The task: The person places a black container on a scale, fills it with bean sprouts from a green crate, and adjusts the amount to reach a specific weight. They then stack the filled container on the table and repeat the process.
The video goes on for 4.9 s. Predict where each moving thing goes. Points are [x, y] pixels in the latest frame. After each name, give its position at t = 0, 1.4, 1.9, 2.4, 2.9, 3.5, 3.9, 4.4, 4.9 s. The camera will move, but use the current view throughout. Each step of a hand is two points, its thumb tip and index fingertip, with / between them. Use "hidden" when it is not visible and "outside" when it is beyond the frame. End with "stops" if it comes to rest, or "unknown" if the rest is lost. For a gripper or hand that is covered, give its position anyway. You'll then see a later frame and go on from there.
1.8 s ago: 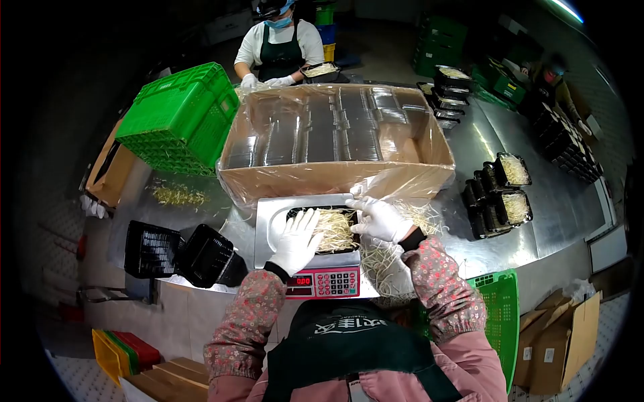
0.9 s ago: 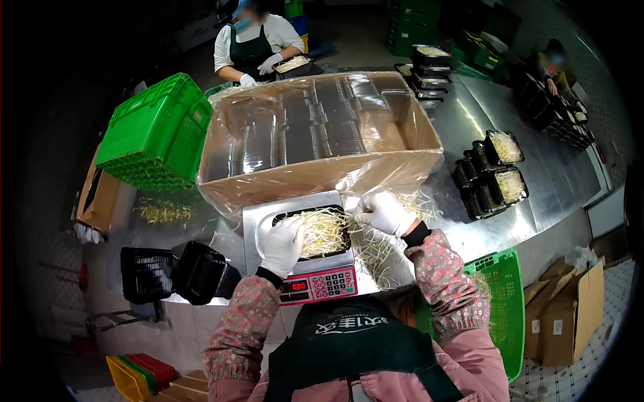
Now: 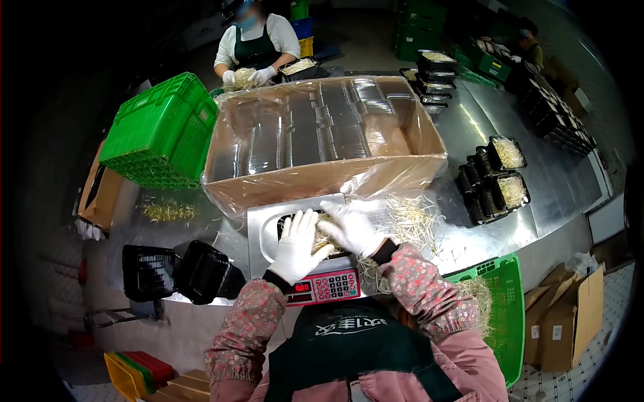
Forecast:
black plastic tray: [313, 234] [313, 234] [313, 234] [313, 234] [313, 234] [313, 234] [315, 236] [337, 232] [499, 198]
clear plastic lid: hidden hidden [380, 130] [360, 136] [310, 233] [314, 233] [315, 234] [338, 231] [506, 196]
left hand: [327, 250]/[314, 215] [318, 233]/[311, 211] [316, 237]/[319, 222] [261, 216]/[260, 198] [290, 269]/[261, 234] [280, 219]/[280, 216] [283, 231]/[281, 229] [300, 250]/[295, 252] [376, 228]/[374, 213]
right hand: [323, 225]/[325, 206] [356, 158]/[357, 148] [366, 159]/[369, 151] [380, 125]/[379, 119] [350, 235]/[340, 208] [334, 207]/[338, 208] [342, 212]/[348, 217] [366, 254]/[377, 254] [511, 208]/[515, 206]

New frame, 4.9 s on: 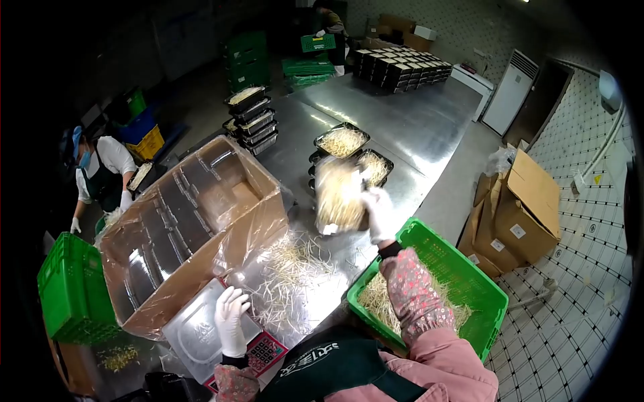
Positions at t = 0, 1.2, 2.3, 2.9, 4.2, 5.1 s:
black plastic tray: [340, 197] [371, 158] [366, 163] stops
clear plastic lid: [340, 194] [372, 156] stops
black plastic tray: hidden [168, 385] [171, 390] [138, 332] [287, 258] [287, 258]
left hand: [237, 301]/[232, 289] [235, 328]/[232, 317] [159, 394]/[155, 397] [152, 347]/[146, 346] [403, 199]/[411, 182] [350, 144]/[347, 134]
right hand: [362, 196]/[367, 189] [363, 159]/[370, 147] [332, 138]/[337, 121] [324, 139]/[328, 124] [418, 198]/[418, 195] [359, 159]/[375, 142]

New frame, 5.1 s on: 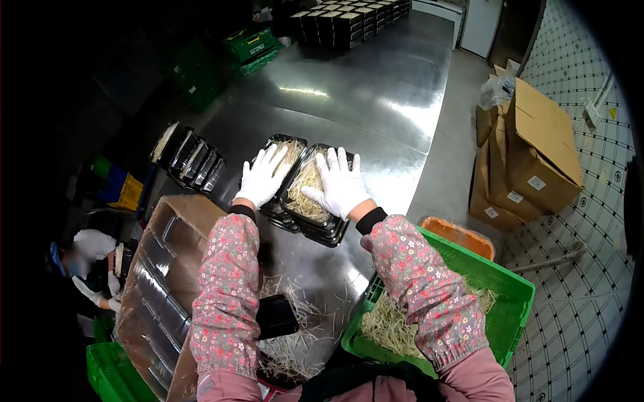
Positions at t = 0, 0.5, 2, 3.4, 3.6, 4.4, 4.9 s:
left hand: [288, 168]/[284, 150] [283, 170]/[279, 150] [437, 346]/[426, 349] [445, 328]/[441, 337] [442, 331]/[432, 334] [399, 306]/[400, 306] [401, 295]/[393, 293]
right hand: [304, 189]/[322, 152] [299, 187]/[314, 147] [462, 317]/[465, 322] [447, 348]/[467, 332] [468, 341]/[467, 338] [481, 323]/[487, 308] [436, 308]/[450, 299]

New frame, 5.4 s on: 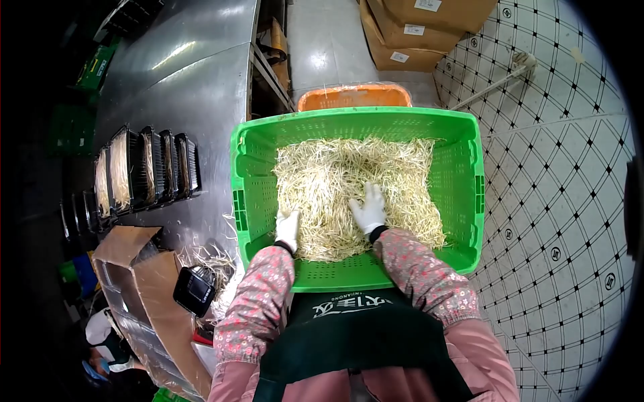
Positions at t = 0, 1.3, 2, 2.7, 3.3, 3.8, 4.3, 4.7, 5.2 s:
bunch of bean sprouts: hidden hidden hidden hidden hidden hidden hidden [323, 204] [322, 188]
left hand: [296, 211]/[283, 207] [290, 223]/[285, 224] [329, 260]/[315, 214] [322, 238]/[330, 209] [324, 201]/[324, 153] [304, 215]/[320, 196] [313, 223]/[295, 214] [308, 215]/[313, 219] [295, 233]/[300, 221]
right hand: [348, 203]/[365, 184] [331, 160]/[334, 148] [352, 253]/[334, 215] [339, 206]/[328, 161] [350, 199]/[342, 158] [367, 173]/[368, 164] [351, 142]/[369, 141] [329, 232]/[332, 183] [336, 206]/[336, 163]

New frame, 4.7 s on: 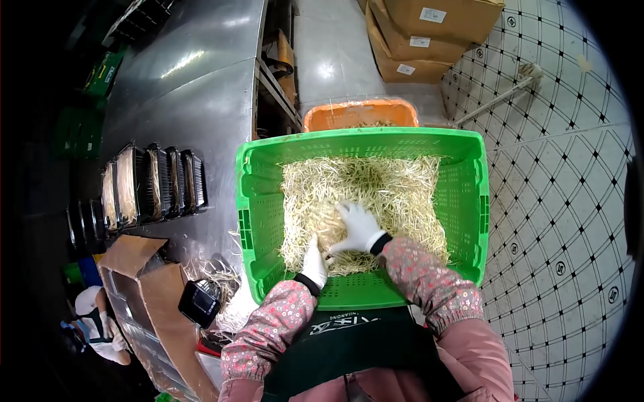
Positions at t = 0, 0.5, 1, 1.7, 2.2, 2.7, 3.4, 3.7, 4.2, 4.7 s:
black plastic tray: [200, 303] [200, 303] [200, 303] [189, 323] [205, 394] [218, 393] stops
bunch of bean sprouts: [328, 223] [327, 207] [334, 207] [236, 284] outside [217, 396] outside stops
left hand: [313, 233]/[318, 237] [299, 253]/[304, 241] [181, 327]/[180, 333] [183, 342]/[177, 342] [208, 398]/[196, 395] [221, 391]/[207, 390] [219, 397]/[205, 395] [219, 377]/[206, 377] outside outside
right hand: [333, 251]/[336, 202] [341, 225]/[341, 182] [349, 220]/[344, 181] [265, 284]/[231, 247] [207, 392]/[196, 392] [229, 394]/[209, 388] [217, 372]/[198, 370] [206, 366]/[201, 363] [180, 389]/[178, 385] [203, 388]/[193, 384]

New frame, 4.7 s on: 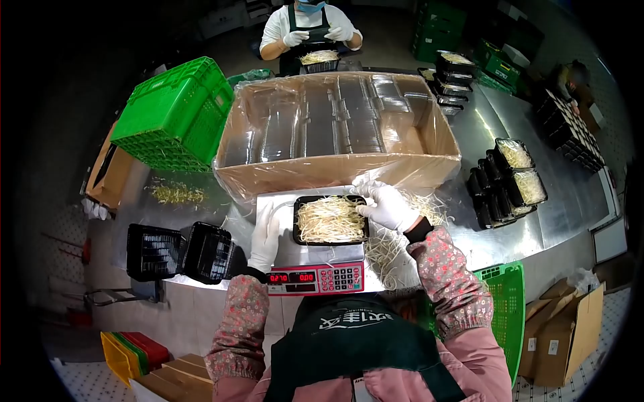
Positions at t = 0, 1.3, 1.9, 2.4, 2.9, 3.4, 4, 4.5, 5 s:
black plastic tray: [331, 220] [303, 203] [311, 219] [313, 216] [314, 220] [314, 220] [314, 220] [314, 220] [316, 226]
bunch of bean sprouts: [331, 219] [309, 202] [317, 217] [312, 216] [314, 221] [314, 221] [314, 221] [314, 221] [316, 226]
clear plastic lid: hidden hidden hidden hidden hidden [360, 131] [313, 225] [314, 219] [317, 223]
left hand: [275, 219]/[273, 203] [314, 213]/[299, 187] [327, 234]/[309, 199] [336, 233]/[327, 200] [253, 231]/[247, 217] [224, 258]/[225, 247] [270, 223]/[268, 207] [286, 205]/[277, 187] [284, 213]/[287, 207]
right hand: [356, 210]/[352, 192] [321, 237]/[320, 225] [359, 207]/[361, 184] [313, 215]/[316, 193] [366, 149]/[362, 137] [373, 138]/[374, 134] [358, 221]/[338, 183] [341, 193]/[342, 182] [336, 197]/[338, 200]

